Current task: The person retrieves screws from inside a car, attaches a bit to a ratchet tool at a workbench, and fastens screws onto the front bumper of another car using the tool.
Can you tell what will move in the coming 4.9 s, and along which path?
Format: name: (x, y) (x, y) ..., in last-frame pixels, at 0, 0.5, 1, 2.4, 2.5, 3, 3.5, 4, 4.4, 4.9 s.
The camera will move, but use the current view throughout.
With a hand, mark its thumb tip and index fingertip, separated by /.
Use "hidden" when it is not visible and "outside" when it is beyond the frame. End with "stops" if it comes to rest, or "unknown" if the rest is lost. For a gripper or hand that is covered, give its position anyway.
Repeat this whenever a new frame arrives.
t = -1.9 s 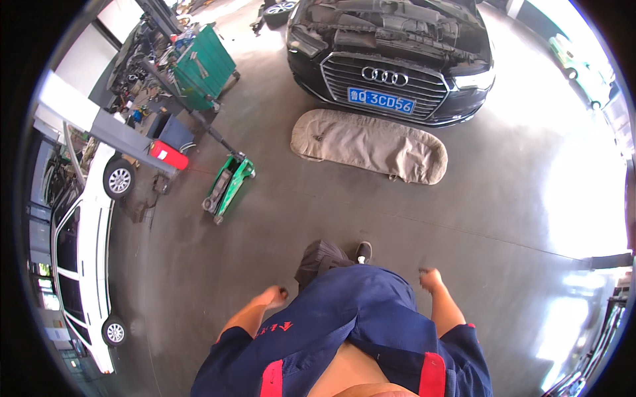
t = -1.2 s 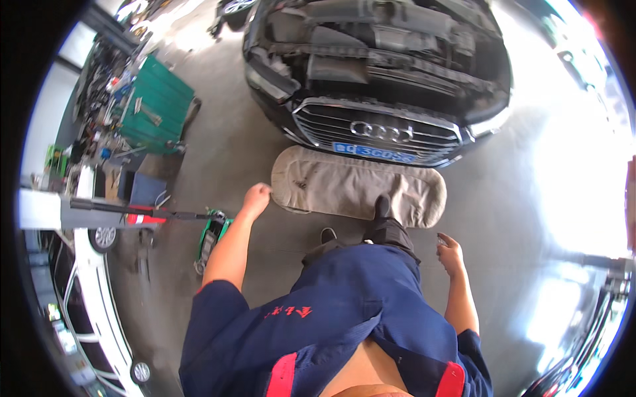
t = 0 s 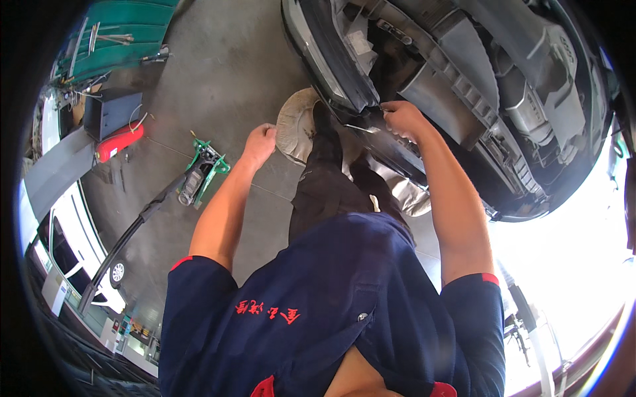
small metal socket bit driver: (420, 168) (393, 119) (394, 112) (410, 115) (409, 116) (394, 111) (392, 109) (392, 106) (391, 109) (383, 109)
left hand: (275, 131)/(279, 132) (278, 184)/(282, 186) (307, 177)/(312, 177) (402, 113)/(409, 118) (402, 109)/(409, 118) (394, 98)/(407, 104) (390, 103)/(399, 109) (392, 101)/(396, 108) (391, 99)/(395, 110) (384, 110)/(389, 115)
right hand: (389, 117)/(381, 108) (393, 115)/(383, 115) (388, 106)/(389, 108) (384, 104)/(386, 110) (385, 101)/(388, 106) (394, 115)/(396, 110) (396, 108)/(409, 108) (394, 108)/(409, 109) (398, 111)/(399, 105) (391, 107)/(392, 104)

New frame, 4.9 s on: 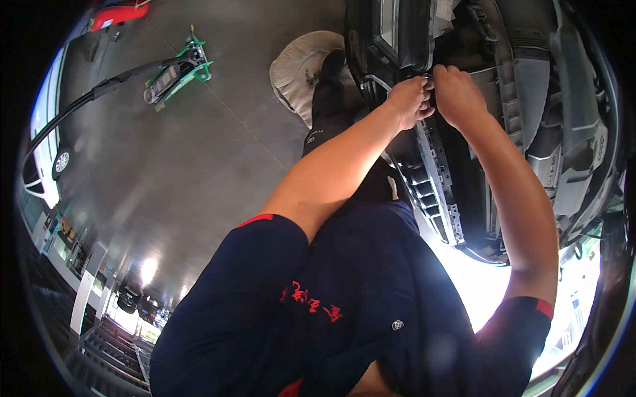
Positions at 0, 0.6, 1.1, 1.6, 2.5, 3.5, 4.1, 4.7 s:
small metal socket bit driver: (430, 79) (427, 79) (424, 95) (431, 91) (429, 93) (425, 87) (432, 85) (424, 80)
left hand: (427, 82)/(430, 90) (232, 104)/(238, 107) (196, 52)/(204, 56) (190, 61)/(197, 65) (188, 56)/(195, 58) (190, 57)/(199, 60) (192, 60)/(200, 63) (216, 43)/(222, 48)
right hand: (440, 83)/(441, 81) (437, 88)/(440, 91) (431, 95)/(427, 105) (435, 90)/(439, 102) (435, 91)/(436, 102) (432, 83)/(439, 97) (436, 86)/(443, 92) (428, 86)/(430, 91)

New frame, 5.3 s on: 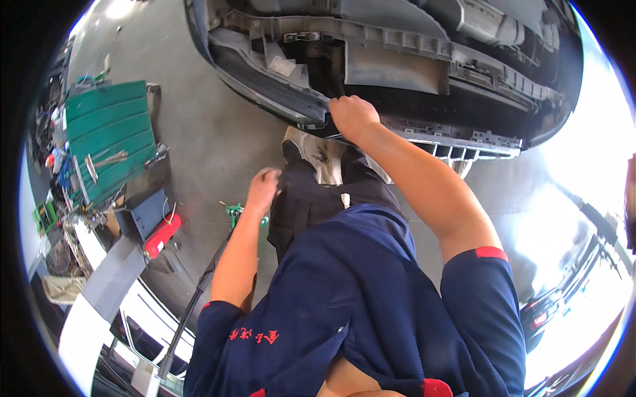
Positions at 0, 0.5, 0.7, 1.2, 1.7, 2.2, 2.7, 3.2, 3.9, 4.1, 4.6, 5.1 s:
left hand: (274, 172)/(279, 173) (339, 142)/(335, 143) (344, 141)/(337, 144) (345, 140)/(339, 144) (342, 139)/(338, 142) (341, 139)/(337, 143) (340, 140)/(337, 145) (338, 144)/(334, 148) (338, 147)/(336, 151) (340, 146)/(338, 152) (335, 147)/(332, 156) (285, 135)/(291, 140)
right hand: (341, 115)/(340, 110) (349, 124)/(355, 109) (349, 117)/(356, 110) (353, 112)/(359, 112) (345, 114)/(353, 116) (342, 121)/(346, 124) (343, 130)/(345, 129) (343, 122)/(339, 123) (338, 122)/(336, 123) (344, 124)/(345, 127) (341, 126)/(336, 127) (339, 117)/(337, 116)

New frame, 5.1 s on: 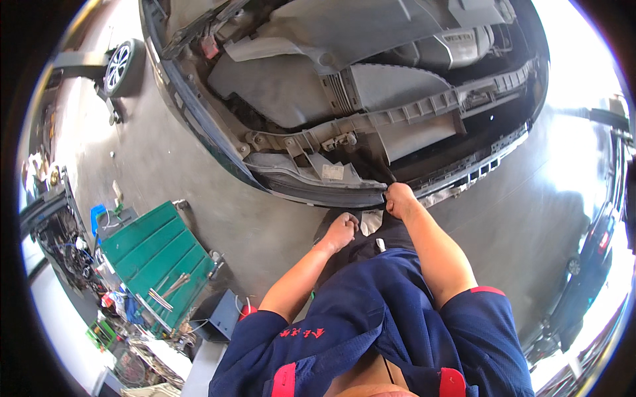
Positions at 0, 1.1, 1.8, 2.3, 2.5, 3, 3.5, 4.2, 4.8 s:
small metal socket bit driver: hidden (509, 270) (549, 212) (554, 170) (550, 152) (529, 117) (528, 117) hidden hidden
small metal screw: hidden (508, 265) (548, 207) (552, 166) hidden hidden hidden hidden hidden
left hand: (352, 222)/(358, 223) (505, 253)/(511, 249) (547, 200)/(549, 197) (546, 159)/(545, 158) (543, 148)/(542, 147) (533, 159)/(533, 155) (517, 172)/(517, 167) (518, 163)/(518, 161) (509, 167)/(511, 163)
right hand: (388, 188)/(387, 189) (509, 274)/(509, 263) (550, 217)/(548, 208) (557, 173)/(550, 163) (556, 154)/(547, 148) (535, 117)/(527, 118) (526, 113)/(527, 116) (525, 113)/(526, 115) (524, 112)/(521, 112)

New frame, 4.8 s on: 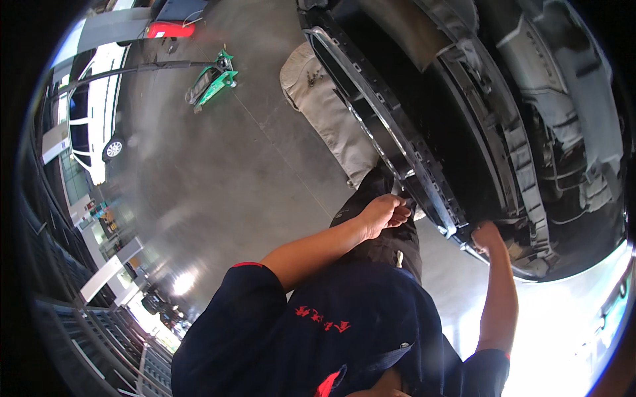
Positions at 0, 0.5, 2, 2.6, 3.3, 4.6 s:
left hand: (399, 200)/(405, 204) (366, 176)/(372, 178) (271, 155)/(278, 159) (272, 145)/(278, 149) (465, 219)/(473, 219) (468, 232)/(475, 221)
right hand: (476, 234)/(474, 231) (477, 234)/(474, 233) (478, 246)/(479, 246) (469, 247)/(471, 243) (480, 233)/(479, 234) (480, 253)/(483, 248)

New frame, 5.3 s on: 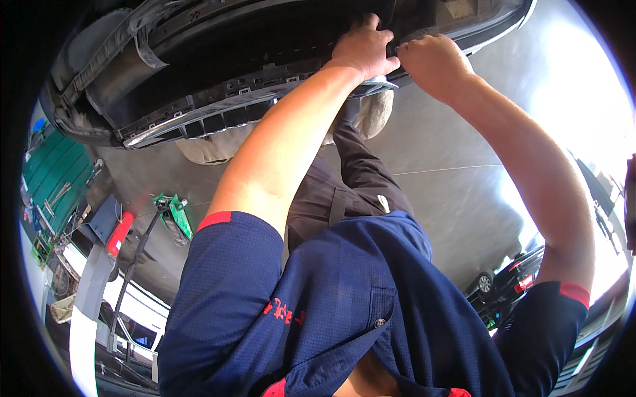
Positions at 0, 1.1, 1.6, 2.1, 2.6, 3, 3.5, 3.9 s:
small metal socket bit driver: (399, 49) (401, 49) (403, 49) (411, 61) (411, 58) (314, 201) (389, 196) (415, 195)
left hand: (394, 60)/(388, 39) (396, 58)/(393, 42) (398, 61)/(393, 45) (331, 143)/(332, 125) (207, 204)/(206, 199) (287, 194)/(306, 164) (391, 224)/(393, 216) (414, 200)/(407, 189)
right hand: (423, 64)/(418, 61) (416, 55)/(424, 61) (423, 56)/(421, 55) (414, 49)/(426, 59) (424, 63)/(425, 63) (341, 217)/(344, 205) (392, 278)/(395, 273) (360, 290)/(359, 288)

